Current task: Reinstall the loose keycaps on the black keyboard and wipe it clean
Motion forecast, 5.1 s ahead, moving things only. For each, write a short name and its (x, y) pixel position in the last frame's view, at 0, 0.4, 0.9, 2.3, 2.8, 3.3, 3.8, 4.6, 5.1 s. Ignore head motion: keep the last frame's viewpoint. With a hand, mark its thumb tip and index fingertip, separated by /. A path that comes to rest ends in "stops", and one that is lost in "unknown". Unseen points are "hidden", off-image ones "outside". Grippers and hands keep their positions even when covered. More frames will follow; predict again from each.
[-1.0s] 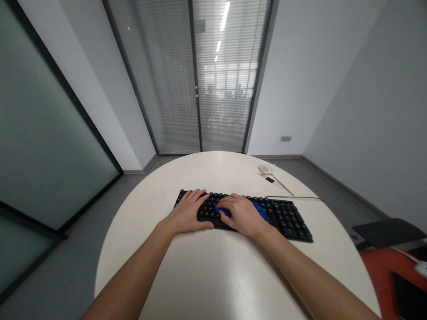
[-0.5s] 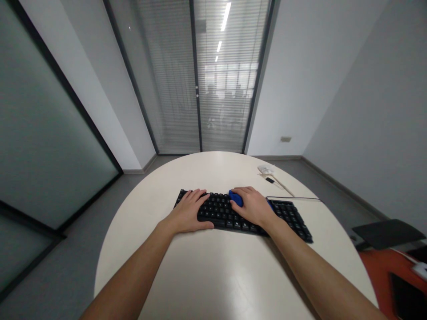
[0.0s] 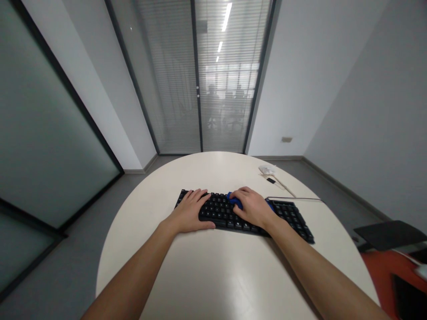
black keyboard: (241, 214) (241, 215) (241, 215) (240, 215) (240, 215) (240, 215) (239, 215) (229, 213) (224, 212)
blue cleaning cloth: (239, 202) (238, 203) (242, 204) (239, 215) (237, 200) (241, 203) (240, 205) (234, 222) (237, 221)
left hand: (214, 227)/(212, 195) (214, 228)/(213, 195) (214, 228)/(212, 195) (213, 228)/(212, 196) (213, 228)/(212, 196) (212, 227)/(212, 196) (211, 225)/(212, 194) (199, 225)/(201, 193) (206, 209)/(205, 190)
right hand: (237, 204)/(230, 199) (236, 207)/(227, 198) (243, 208)/(234, 200) (238, 218)/(227, 216) (236, 201)/(232, 196) (240, 206)/(232, 199) (239, 208)/(231, 204) (234, 227)/(223, 229) (240, 225)/(227, 227)

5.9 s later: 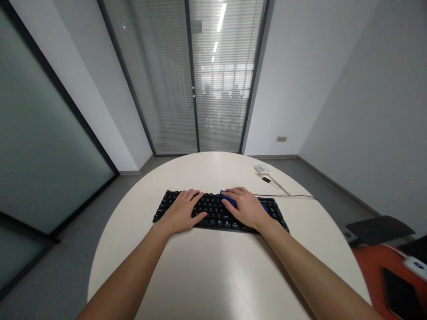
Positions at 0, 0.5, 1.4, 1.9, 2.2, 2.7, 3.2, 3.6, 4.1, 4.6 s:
black keyboard: (221, 212) (219, 212) (219, 211) (219, 212) (218, 212) (218, 212) (220, 212) (220, 211) (218, 211) (204, 213)
blue cleaning cloth: (231, 201) (230, 199) (232, 216) (238, 215) (234, 219) (242, 217) (247, 204) (242, 203) (240, 207) (228, 211)
left hand: (205, 213)/(206, 194) (204, 212)/(204, 194) (204, 212)/(204, 195) (204, 212)/(204, 194) (204, 213)/(204, 194) (204, 212)/(204, 194) (204, 212)/(205, 195) (205, 213)/(205, 194) (203, 209)/(203, 194) (213, 220)/(214, 196)
right hand: (224, 200)/(221, 194) (229, 201)/(223, 199) (231, 221)/(222, 219) (221, 227)/(215, 226) (234, 223)/(227, 226) (243, 223)/(235, 228) (245, 201)/(240, 200) (241, 209)/(232, 195) (240, 210)/(232, 203) (225, 214)/(218, 206)

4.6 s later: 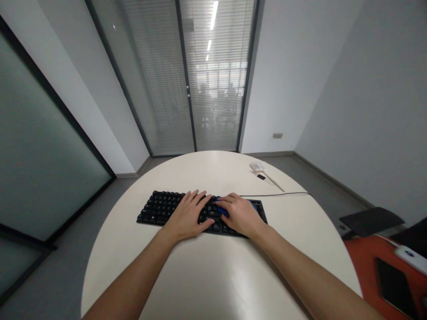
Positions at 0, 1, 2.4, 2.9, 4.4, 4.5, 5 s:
blue cleaning cloth: (225, 210) (240, 203) (237, 222) (233, 216) (251, 220) (251, 222) (251, 208)
left hand: (211, 220)/(212, 196) (212, 216)/(213, 198) (208, 216)/(211, 198) (206, 215)/(211, 198) (210, 234)/(211, 198) unknown
right hand: (223, 213)/(216, 205) (237, 204)/(231, 197) (239, 224)/(236, 223) (217, 227)/(209, 217) (255, 224)/(246, 222) (255, 227)/(247, 226) (241, 200)/(229, 188)

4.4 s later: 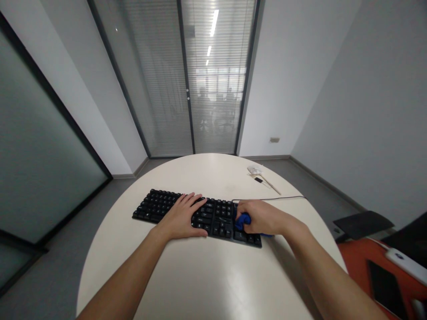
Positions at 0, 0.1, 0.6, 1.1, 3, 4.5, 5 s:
black keyboard: (196, 215) (196, 215) (196, 215) hidden (199, 212) (232, 215) (243, 192)
blue cleaning cloth: (246, 221) (245, 224) (245, 210) (249, 215) (250, 168) (255, 167) (255, 167)
right hand: (250, 225)/(242, 224) (250, 229)/(242, 228) (237, 202)/(225, 190) (257, 227)/(236, 206) (245, 169)/(251, 160) (245, 249)/(236, 210) (245, 213)/(248, 189)

